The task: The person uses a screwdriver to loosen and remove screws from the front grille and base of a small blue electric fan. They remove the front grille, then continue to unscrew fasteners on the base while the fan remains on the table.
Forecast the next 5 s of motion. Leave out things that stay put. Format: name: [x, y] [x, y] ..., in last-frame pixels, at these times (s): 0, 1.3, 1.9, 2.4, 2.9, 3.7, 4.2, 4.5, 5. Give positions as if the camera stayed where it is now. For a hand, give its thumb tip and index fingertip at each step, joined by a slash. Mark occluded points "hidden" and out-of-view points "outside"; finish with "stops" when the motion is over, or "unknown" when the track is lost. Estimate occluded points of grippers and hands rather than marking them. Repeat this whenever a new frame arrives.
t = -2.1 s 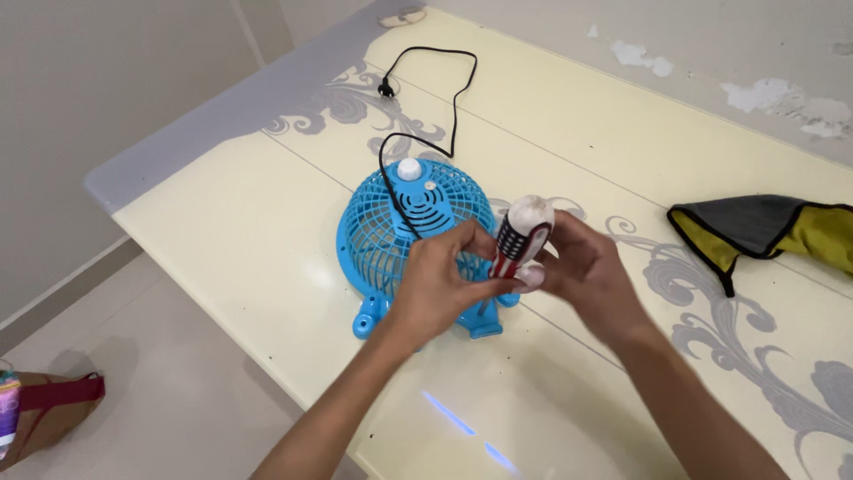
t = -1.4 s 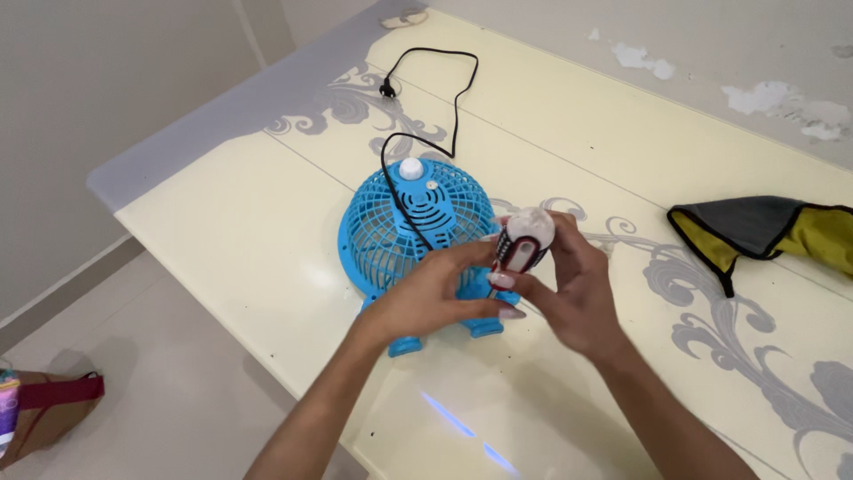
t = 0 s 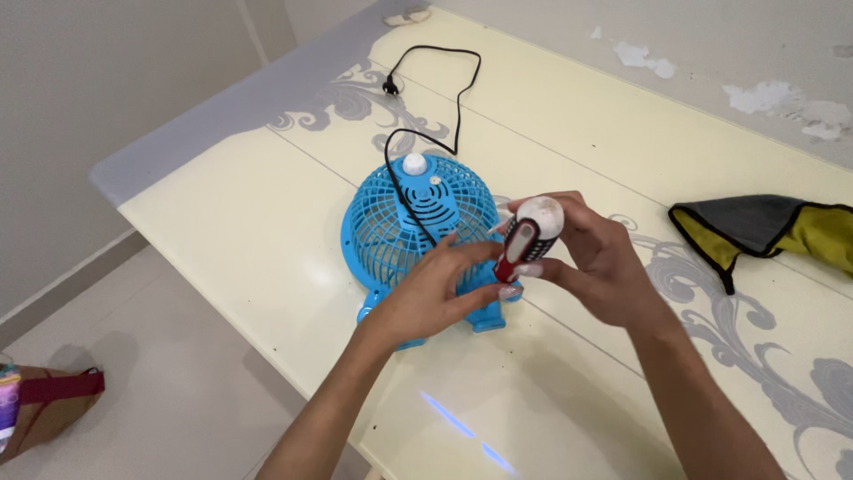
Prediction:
left hand: [507, 294]/[511, 256] [509, 285]/[500, 260] [530, 278]/[499, 250] [505, 285]/[511, 256] [524, 284]/[498, 251] [508, 288]/[504, 251] [520, 282]/[494, 245] [525, 291]/[497, 235] [507, 291]/[506, 263]
right hand: [519, 271]/[515, 217] [523, 268]/[506, 218] [497, 251]/[544, 218] [520, 265]/[505, 223] [503, 274]/[522, 220] [519, 274]/[504, 223] [499, 276]/[540, 221] [498, 270]/[528, 227] [523, 268]/[517, 210]

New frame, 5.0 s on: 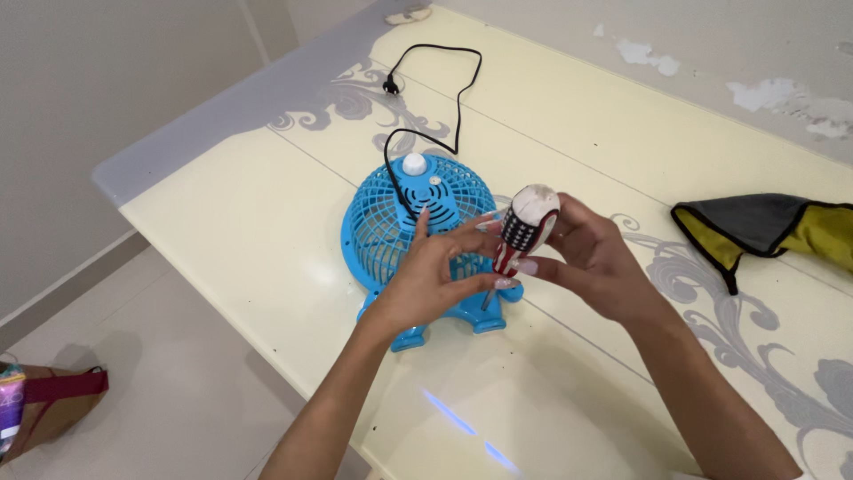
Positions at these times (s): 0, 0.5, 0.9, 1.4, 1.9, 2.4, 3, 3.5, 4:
screwdriver with American flag handle: [514, 245] [531, 249] [543, 234] [625, 184] [648, 170] [698, 180] [729, 205] [658, 179] [577, 170]
small metal screw: hidden hidden hidden [486, 279] [489, 266] [545, 271] [591, 275] hidden hidden
left hand: [507, 292]/[506, 264] [527, 289]/[499, 252] [499, 303]/[481, 247] [481, 299]/[479, 260] [488, 277]/[482, 265] [575, 287]/[575, 281] [586, 271]/[595, 271] [549, 254]/[553, 244] [460, 281]/[459, 220]
right hand: [522, 269]/[516, 211] [500, 279]/[539, 227] [515, 254]/[540, 210] [600, 189]/[627, 151] [633, 169]/[652, 138] [674, 180]/[698, 152] [703, 206]/[723, 207] [639, 176]/[653, 176] [550, 176]/[572, 162]

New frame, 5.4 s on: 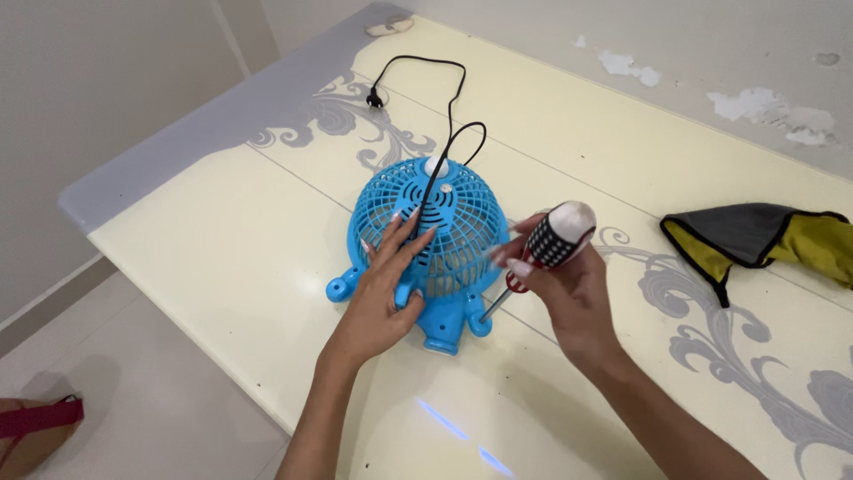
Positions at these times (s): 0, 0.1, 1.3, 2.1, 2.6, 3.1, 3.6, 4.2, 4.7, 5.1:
screwdriver with American flag handle: [540, 251] [527, 266] [527, 258] [529, 246] [525, 255] [514, 240] [517, 256] [519, 254] [516, 249] [518, 257]
left hand: [416, 296]/[436, 231] [414, 298]/[436, 232] [447, 282]/[449, 237] [445, 282]/[458, 245] [444, 281]/[456, 247] [444, 285]/[457, 252] [506, 315]/[497, 260] [520, 285]/[497, 262] [503, 285]/[515, 254] [520, 290]/[508, 258]
right hand: [518, 265]/[523, 233] [488, 261]/[504, 256] [497, 269]/[557, 205] [507, 259]/[525, 258] [486, 233]/[511, 227] [491, 255]/[499, 258] [512, 270]/[493, 234] [487, 242]/[525, 202] [495, 268]/[501, 210] [519, 273]/[522, 202]

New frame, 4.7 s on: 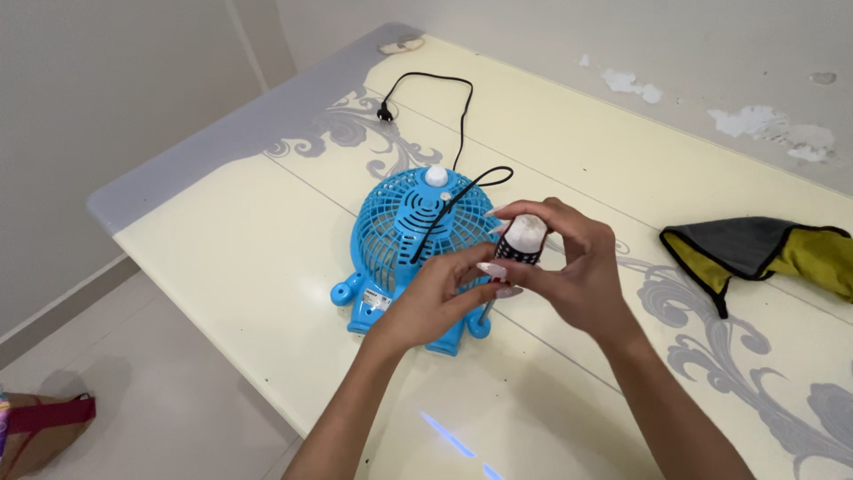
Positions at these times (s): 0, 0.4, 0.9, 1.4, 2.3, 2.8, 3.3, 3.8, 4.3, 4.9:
left hand: [501, 289]/[514, 259] [517, 294]/[506, 264] [521, 291]/[487, 259] [512, 291]/[524, 254] [526, 294]/[497, 254] [512, 293]/[514, 260] [525, 287]/[493, 267] [509, 300]/[524, 270] [526, 292]/[500, 269] [531, 293]/[502, 241]
right hand: [492, 271]/[498, 217] [515, 276]/[518, 209] [483, 257]/[525, 220] [526, 283]/[500, 227] [506, 274]/[518, 226] [538, 275]/[502, 243] [491, 265]/[539, 237] [532, 285]/[502, 235] [513, 279]/[514, 230] [513, 278]/[517, 237]

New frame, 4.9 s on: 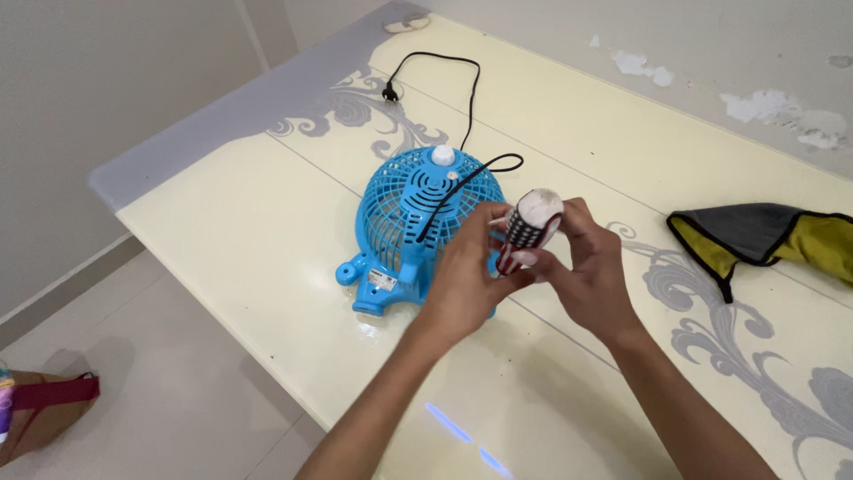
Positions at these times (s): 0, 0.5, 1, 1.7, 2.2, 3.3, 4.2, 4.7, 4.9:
screwdriver with American flag handle: [521, 243] [523, 239] [528, 235] [520, 239] [531, 238] [538, 239] [526, 234] [534, 239] [536, 239]
left hand: [539, 272]/[510, 221] [522, 274]/[510, 242] [538, 266]/[499, 238] [525, 279]/[503, 244] [536, 267]/[501, 245] [535, 272]/[507, 241] [517, 275]/[523, 249] [536, 276]/[512, 241] [527, 279]/[510, 229]
right hand: [521, 258]/[526, 216] [541, 240]/[519, 218] [505, 247]/[528, 214] [536, 254]/[526, 212] [503, 245]/[550, 226] [510, 270]/[532, 214] [533, 254]/[517, 202] [501, 262]/[540, 213] [514, 259]/[541, 202]

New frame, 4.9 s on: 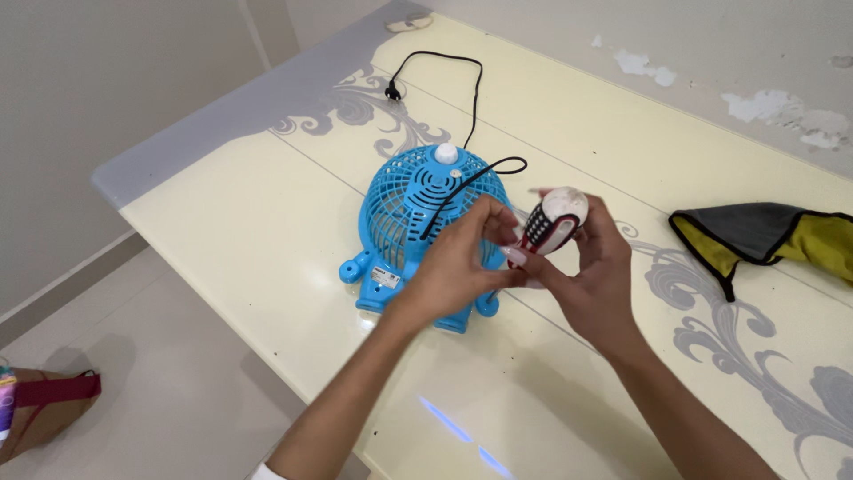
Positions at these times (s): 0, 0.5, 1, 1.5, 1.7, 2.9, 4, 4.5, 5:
screwdriver with American flag handle: [538, 237] [527, 233] [535, 238] [526, 234] [527, 235] [528, 231] [594, 197] [591, 177] [599, 176]
small metal screw: hidden hidden hidden hidden hidden hidden [487, 283] [452, 267] [458, 261]
left hand: [530, 277]/[513, 227] [524, 279]/[528, 253] [536, 270]/[505, 244] [515, 273]/[526, 240] [521, 276]/[526, 250] [522, 274]/[514, 247] [482, 293]/[488, 252] [455, 283]/[447, 267] [446, 271]/[455, 256]
right hand: [517, 257]/[544, 201] [539, 256]/[528, 199] [502, 250]/[548, 217] [522, 259]/[518, 216] [531, 257]/[514, 206] [528, 256]/[530, 208] [573, 201]/[595, 166] [601, 168]/[597, 149] [605, 166]/[608, 145]

